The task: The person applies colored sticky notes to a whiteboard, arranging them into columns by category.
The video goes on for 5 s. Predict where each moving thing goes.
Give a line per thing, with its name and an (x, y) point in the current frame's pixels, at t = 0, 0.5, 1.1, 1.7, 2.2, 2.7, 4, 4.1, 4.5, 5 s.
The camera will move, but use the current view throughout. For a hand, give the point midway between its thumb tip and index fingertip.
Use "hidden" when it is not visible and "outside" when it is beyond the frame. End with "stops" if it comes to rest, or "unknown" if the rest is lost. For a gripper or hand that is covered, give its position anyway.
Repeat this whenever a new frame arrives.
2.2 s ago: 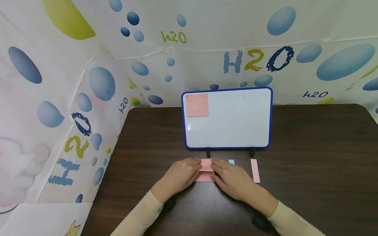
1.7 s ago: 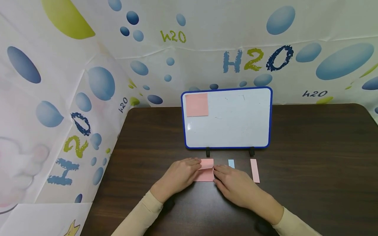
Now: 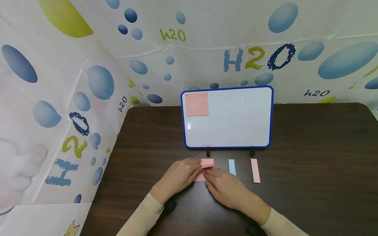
square pink sticky note: (203, 164) (204, 163) (204, 163) (203, 162) (203, 161) (202, 160) (200, 155) stops
left hand: (198, 167) (198, 167) (197, 166) (196, 164) (197, 163) (196, 161) (192, 155) stops

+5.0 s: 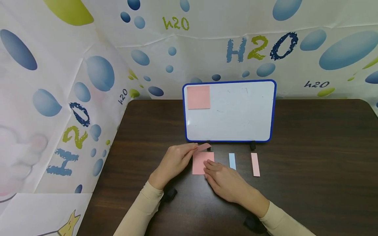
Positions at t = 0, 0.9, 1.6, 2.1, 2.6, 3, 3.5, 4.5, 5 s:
square pink sticky note: (201, 147) (199, 142) (199, 137) (198, 134) (199, 130) (199, 128) (198, 125) stops
left hand: (192, 148) (192, 145) (190, 139) (190, 135) (191, 131) (192, 129) stops

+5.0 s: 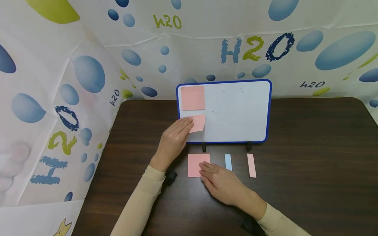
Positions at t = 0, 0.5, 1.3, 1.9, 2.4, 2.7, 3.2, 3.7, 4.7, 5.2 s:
right hand: (196, 174) (196, 174) (195, 173) (194, 174) (195, 170) (195, 169) (199, 158) (209, 136) (201, 127) unknown

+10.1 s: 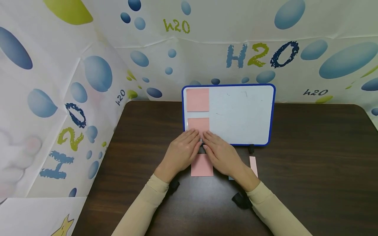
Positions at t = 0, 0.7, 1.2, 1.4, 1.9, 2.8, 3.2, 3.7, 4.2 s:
left hand: (196, 139) (196, 139) (196, 139) (196, 139) (197, 140) (209, 150) (214, 155) (218, 159) (222, 164)

